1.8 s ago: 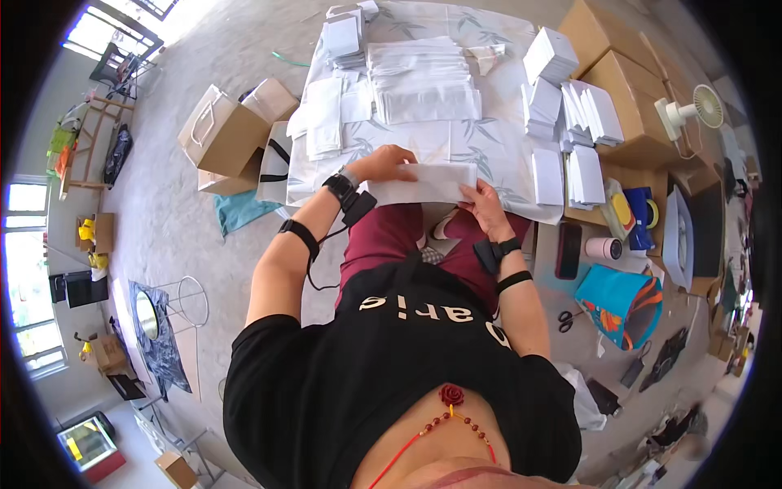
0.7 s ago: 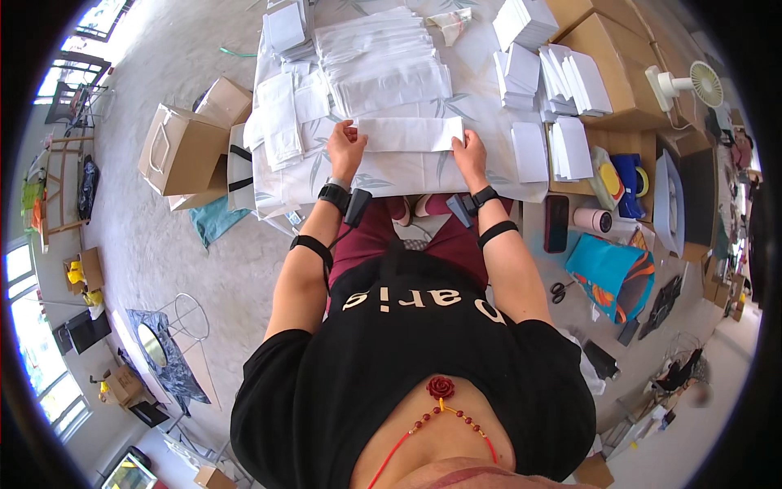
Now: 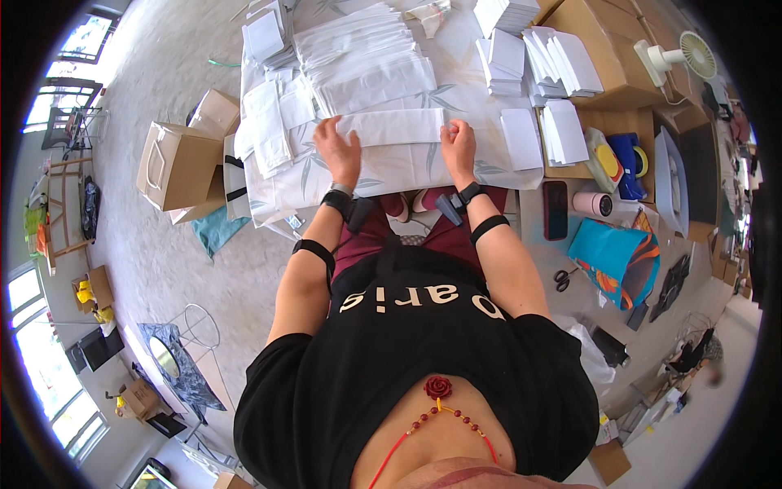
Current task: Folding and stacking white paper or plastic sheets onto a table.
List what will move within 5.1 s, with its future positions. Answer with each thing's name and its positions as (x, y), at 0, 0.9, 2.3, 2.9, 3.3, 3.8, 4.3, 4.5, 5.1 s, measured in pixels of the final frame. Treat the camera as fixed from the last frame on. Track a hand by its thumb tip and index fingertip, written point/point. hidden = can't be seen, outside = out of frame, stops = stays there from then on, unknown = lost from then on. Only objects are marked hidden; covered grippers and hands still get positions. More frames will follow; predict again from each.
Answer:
thin white strip: hidden hidden (387, 162) (397, 166) (413, 165) (403, 157) (397, 160) (393, 162) (393, 165)
translucent white strip: hidden hidden hidden (373, 164) (347, 157) (323, 167) (304, 172) (292, 175) (286, 180)
left hand: (350, 133)/(339, 117) (415, 128)/(410, 129) (424, 164)/(420, 165) (414, 159)/(412, 153) (318, 160)/(317, 155) (291, 177)/(291, 173) (266, 188)/(264, 184) (255, 189)/(255, 185) (246, 193)/(246, 191)
right hand: (442, 129)/(451, 124) (448, 139)/(449, 130) (434, 168)/(439, 157) (431, 167)/(433, 165) (437, 165)/(438, 171) (435, 146)/(432, 141) (442, 153)/(445, 142) stops

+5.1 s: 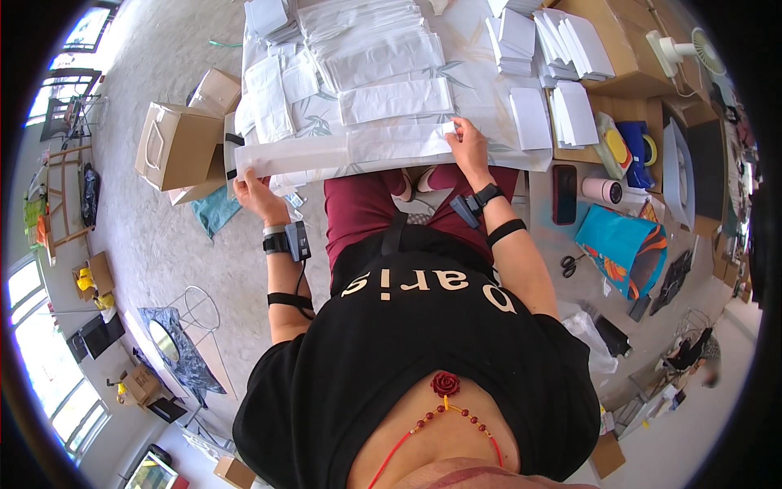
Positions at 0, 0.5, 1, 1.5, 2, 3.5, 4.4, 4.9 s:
thin white strip: (400, 142) (391, 146) (391, 146) (394, 139) (397, 139) (401, 137) (388, 140) (369, 144)
translucent white strip: (290, 155) (330, 142) (394, 127) (447, 137) (458, 140) (479, 136) stops
left hand: (248, 168)/(247, 166) (347, 134)/(339, 127) (381, 154)/(351, 127) (382, 156)/(382, 139) (385, 156)/(386, 141) (385, 154)/(386, 143) (357, 134)/(353, 138) (337, 140)/(334, 143)
right hand: (447, 134)/(453, 118) (375, 133)/(386, 115) (441, 108)/(437, 104) (483, 121)/(483, 120) (486, 124)/(493, 124) (425, 143)/(421, 130) (411, 149)/(407, 133) (391, 152)/(387, 137)

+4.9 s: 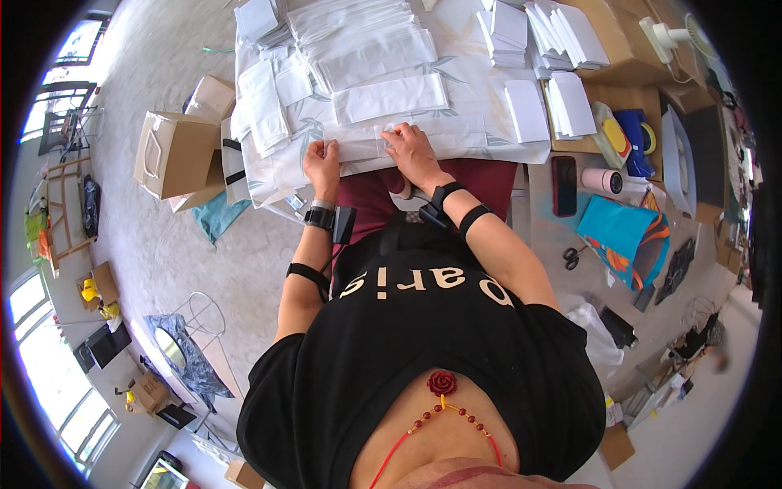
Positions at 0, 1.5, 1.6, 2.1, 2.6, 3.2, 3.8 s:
thin white strip: (364, 143) (368, 140) (371, 139) (399, 138) (399, 135) (404, 136) (408, 136)
left hand: (333, 141)/(330, 144) (356, 131)/(364, 130) (358, 131)/(365, 130) (379, 128)/(384, 129) (363, 139)/(362, 133) (405, 168)/(399, 132) unknown
right hand: (387, 151)/(382, 135) (380, 155)/(375, 129) (379, 159)/(379, 128) (416, 143)/(431, 126) (429, 136)/(437, 120) (430, 137)/(436, 120) (474, 133)/(492, 123)

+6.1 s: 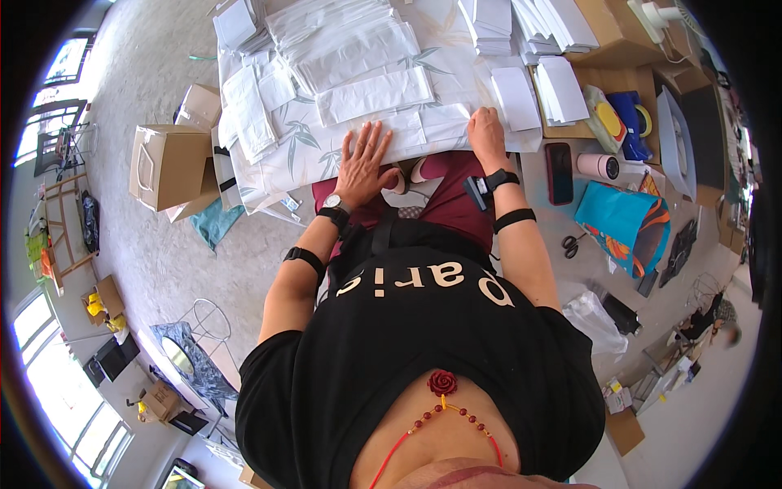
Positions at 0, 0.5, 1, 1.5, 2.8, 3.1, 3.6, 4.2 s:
translucent white strip: hidden hidden hidden (385, 94) (301, 92) (313, 116) (354, 142) (352, 144)
right hand: (472, 118)/(477, 116) (414, 144)/(414, 108) (411, 149)/(410, 112) (403, 141)/(404, 132) (406, 142)/(405, 133) (393, 137)/(390, 127) (378, 139)/(381, 128) (377, 140)/(380, 131)

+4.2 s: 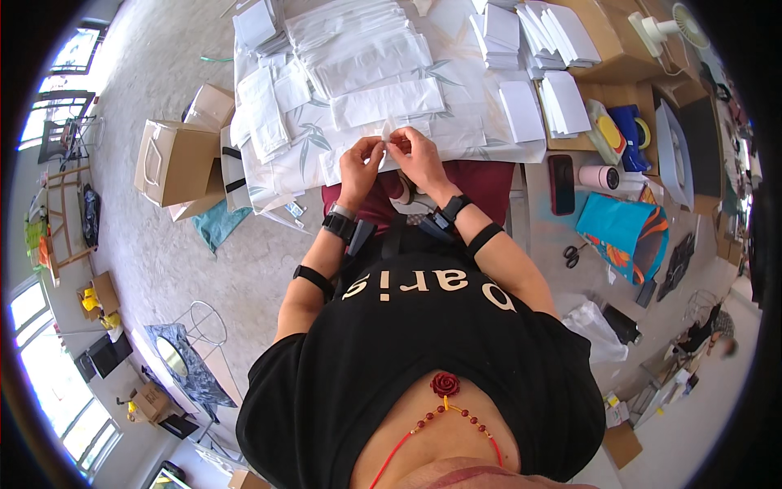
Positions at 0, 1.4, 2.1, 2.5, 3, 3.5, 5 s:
translucent white strip: (364, 149) (325, 162) (329, 149) (329, 147) (329, 147) (327, 146) (324, 140)
left hand: (380, 146)/(380, 141) (329, 166)/(301, 170) (331, 162)/(312, 158) (331, 159)/(313, 156) (330, 160)/(313, 157) (348, 150)/(342, 137) (426, 148)/(424, 127)
right hand: (389, 146)/(393, 137) (423, 145)/(424, 151) (426, 148)/(428, 154) (426, 149)/(430, 156) (425, 149)/(429, 155) (471, 138)/(480, 137) (484, 133)/(487, 134)

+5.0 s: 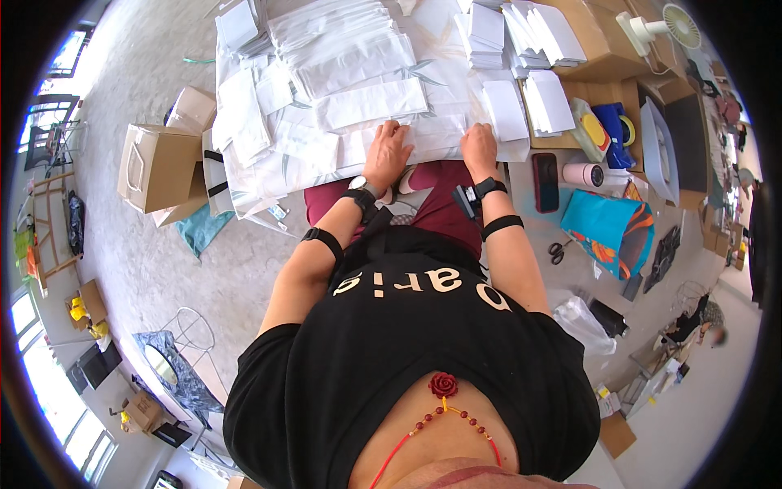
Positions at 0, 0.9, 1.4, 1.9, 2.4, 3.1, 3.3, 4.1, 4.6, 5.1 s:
left hand: (410, 148)/(408, 128) (378, 122)/(393, 132) (367, 140)/(365, 143) (377, 146)/(364, 145) (375, 140)/(364, 137) (373, 137)/(367, 137) (368, 138)/(362, 140) (364, 138)/(356, 140) (364, 138)/(356, 140) (358, 142)/(354, 136)
right hand: (468, 133)/(471, 134) (407, 137)/(411, 128) (430, 133)/(432, 127) (428, 136)/(430, 130) (430, 138)/(432, 131) (429, 140)/(432, 133) (429, 140)/(432, 132) (410, 138)/(408, 125) (413, 141)/(412, 126) (413, 147)/(411, 125)

